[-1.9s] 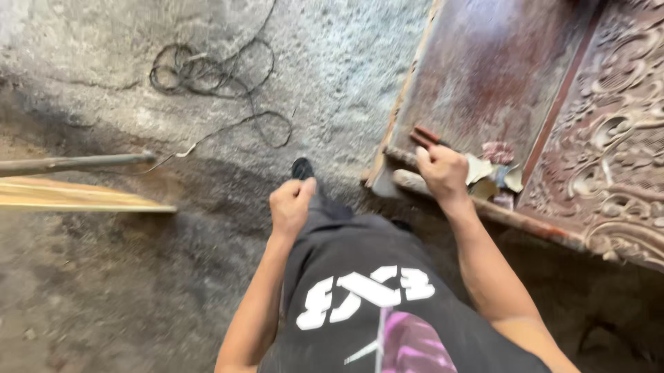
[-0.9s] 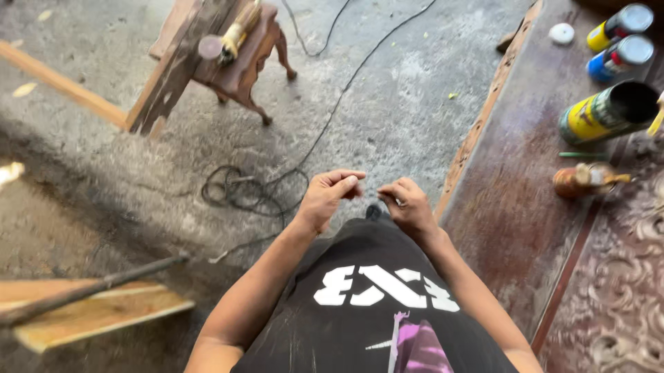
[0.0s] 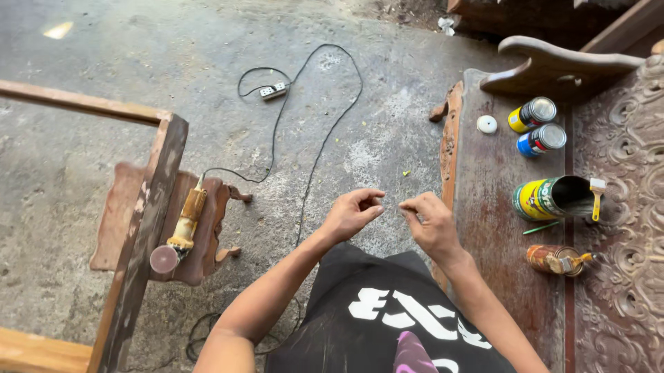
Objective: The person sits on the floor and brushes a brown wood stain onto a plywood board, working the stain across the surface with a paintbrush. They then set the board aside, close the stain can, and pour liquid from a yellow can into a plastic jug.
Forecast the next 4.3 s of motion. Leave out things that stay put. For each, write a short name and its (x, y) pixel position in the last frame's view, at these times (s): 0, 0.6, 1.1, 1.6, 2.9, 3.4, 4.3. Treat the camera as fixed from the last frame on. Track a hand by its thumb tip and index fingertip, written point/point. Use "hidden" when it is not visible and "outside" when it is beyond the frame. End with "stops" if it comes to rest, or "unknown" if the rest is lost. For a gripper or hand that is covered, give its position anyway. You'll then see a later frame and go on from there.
brown wood stain can: (549, 259) (549, 259) (549, 259) (547, 282) outside outside outside
stained yellow-handled paintbrush: (572, 262) (572, 262) (572, 262) (573, 283) outside outside outside
round metal can lid: (565, 261) (565, 261) (565, 261) (566, 289) outside outside outside
left hand: (380, 209)/(382, 197) (473, 210)/(482, 198) (517, 271)/(522, 264) (571, 305)/(575, 270) outside outside outside
right hand: (402, 213)/(405, 208) (499, 207)/(506, 215) (554, 326)/(553, 329) (524, 357)/(520, 360) outside outside outside

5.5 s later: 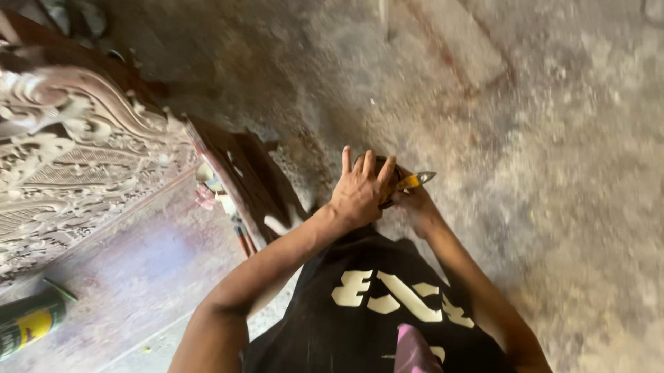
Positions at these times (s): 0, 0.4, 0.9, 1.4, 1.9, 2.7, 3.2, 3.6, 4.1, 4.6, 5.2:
brown wood stain can: (386, 181) (387, 78) outside outside outside outside outside outside outside outside outside
stained yellow-handled paintbrush: (410, 182) (409, 76) outside outside outside outside outside outside outside outside outside
round metal can lid: (386, 179) (387, 77) outside outside outside outside outside outside outside outside outside
left hand: (384, 208)/(391, 154) (382, 105)/(390, 46) outside outside outside outside outside outside outside outside outside
right hand: (388, 194)/(389, 164) (396, 95)/(399, 77) outside outside outside outside outside outside outside outside outside

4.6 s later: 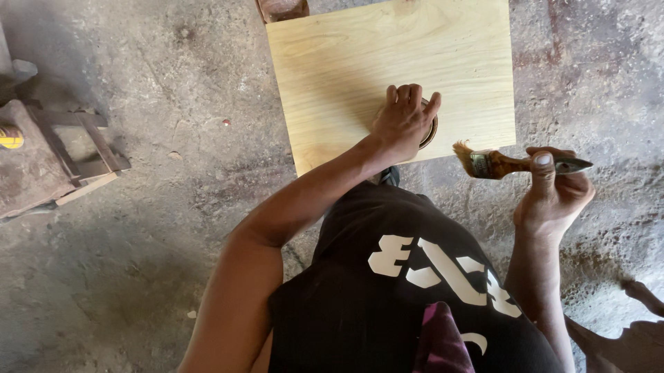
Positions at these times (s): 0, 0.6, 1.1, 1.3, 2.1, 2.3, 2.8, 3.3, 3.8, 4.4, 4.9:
brown wood stain can: (424, 124) (408, 113) (405, 119) (405, 119) (405, 119) (405, 119) (407, 122) (413, 118) (382, 136) (368, 137) (330, 121)
stained yellow-handled paintbrush: (514, 164) (505, 156) (513, 155) (515, 151) (517, 162) (516, 167) (509, 137) (445, 127) (411, 146) (413, 142) (444, 119)
round metal can lid: (425, 123) (407, 108) (331, 93) (308, 90) hidden hidden hidden hidden outside stops
left hand: (407, 128)/(435, 92) (407, 131)/(425, 86) (341, 110)/(311, 66) (320, 98)/(293, 64) unknown
right hand: (544, 157)/(535, 160) (537, 147)/(527, 151) (541, 148)/(530, 155) (542, 147)/(534, 149) (547, 162)/(539, 162) (547, 160)/(541, 163) (522, 129)/(526, 131) (452, 124)/(463, 116) (398, 141)/(406, 133) (440, 134)/(435, 134) (496, 124)/(472, 122)

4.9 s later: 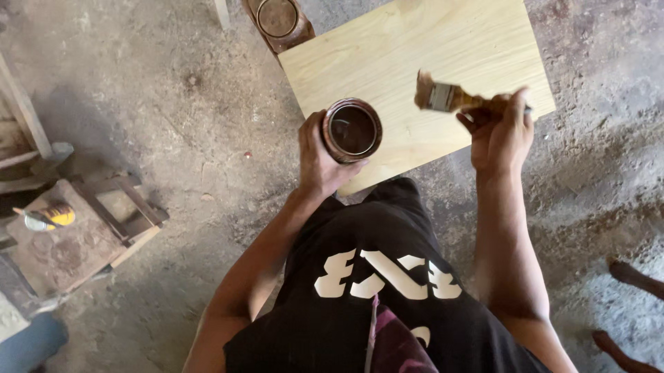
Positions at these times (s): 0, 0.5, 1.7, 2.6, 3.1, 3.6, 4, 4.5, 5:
brown wood stain can: (351, 131) (282, 143) (202, 138) (187, 146) (206, 144) (219, 140) (230, 139) (223, 128) (243, 135)
stained yellow-handled paintbrush: (469, 100) (418, 64) (405, 6) (317, 108) (340, 129) (333, 134) (326, 140) (351, 183) (368, 191)
left hand: (364, 157)/(323, 113) (309, 165)/(250, 127) (229, 159)/(166, 121) (218, 164)/(153, 135) (233, 163)/(172, 128) (234, 165)/(193, 116) (241, 165)/(205, 114) (234, 157)/(199, 105) (250, 162)/(207, 102)
right hand: (528, 92)/(500, 96) (443, 31)/(426, 40) outside/(403, 10) (318, 109)/(318, 110) (344, 139)/(339, 132) (334, 134)/(335, 133) (324, 134)/(325, 138) (347, 180)/(350, 178) (364, 185)/(368, 185)

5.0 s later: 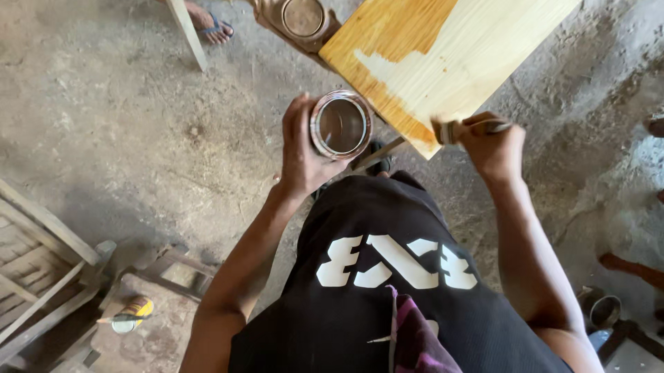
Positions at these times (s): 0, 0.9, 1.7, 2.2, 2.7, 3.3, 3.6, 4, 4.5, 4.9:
brown wood stain can: (339, 125) (388, 121) (407, 134) (415, 130) (414, 149) (401, 205) (402, 203) (444, 162) (460, 138) (464, 134)
stained yellow-handled paintbrush: (467, 130) (441, 119) (468, 96) (456, 141) (463, 123) (456, 153) (447, 160) (578, 23) (590, 10) (529, 45)
left hand: (354, 149)/(312, 100) (406, 146)/(366, 97) (434, 145)/(382, 130) (439, 140)/(390, 128) (439, 158)/(385, 147) (430, 210)/(377, 206) (429, 204)/(378, 207) (468, 166)/(421, 161) (488, 149)/(435, 136) (492, 143)/(438, 133)
right hand: (460, 126)/(464, 124) (440, 119)/(440, 111) (487, 82)/(480, 81) (466, 136)/(465, 136) (471, 124)/(469, 121) (459, 153)/(446, 154) (448, 165)/(438, 161) (578, 12)/(562, 25) outside/(579, 9) (531, 41)/(524, 40)

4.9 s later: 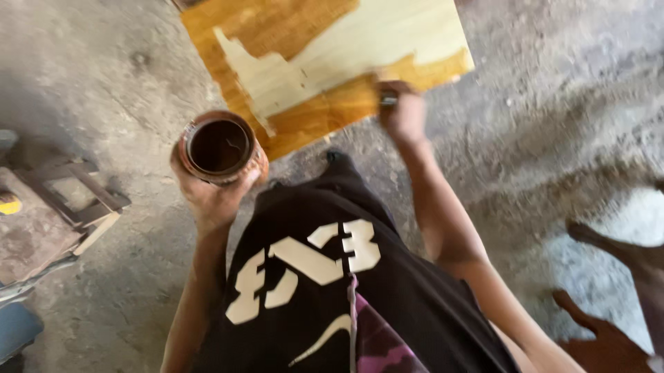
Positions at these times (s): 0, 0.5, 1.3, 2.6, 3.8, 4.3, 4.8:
brown wood stain can: (221, 148) (220, 153) (216, 150) (236, 120) (207, 153) (188, 165) (179, 169)
stained yellow-handled paintbrush: (385, 91) (374, 83) (322, 100) (333, 95) (332, 82) (344, 100) (277, 121)
left hand: (253, 168)/(189, 136) (252, 171)/(188, 141) (253, 169)/(186, 138) (264, 141)/(190, 105) (244, 169)/(172, 140) (228, 177)/(151, 158) (218, 183)/(140, 165)
right hand: (388, 87)/(382, 84) (375, 79)/(370, 81) (327, 94)/(326, 96) (346, 84)/(345, 79) (332, 74)/(337, 70) (331, 98)/(335, 105) (281, 102)/(277, 106)

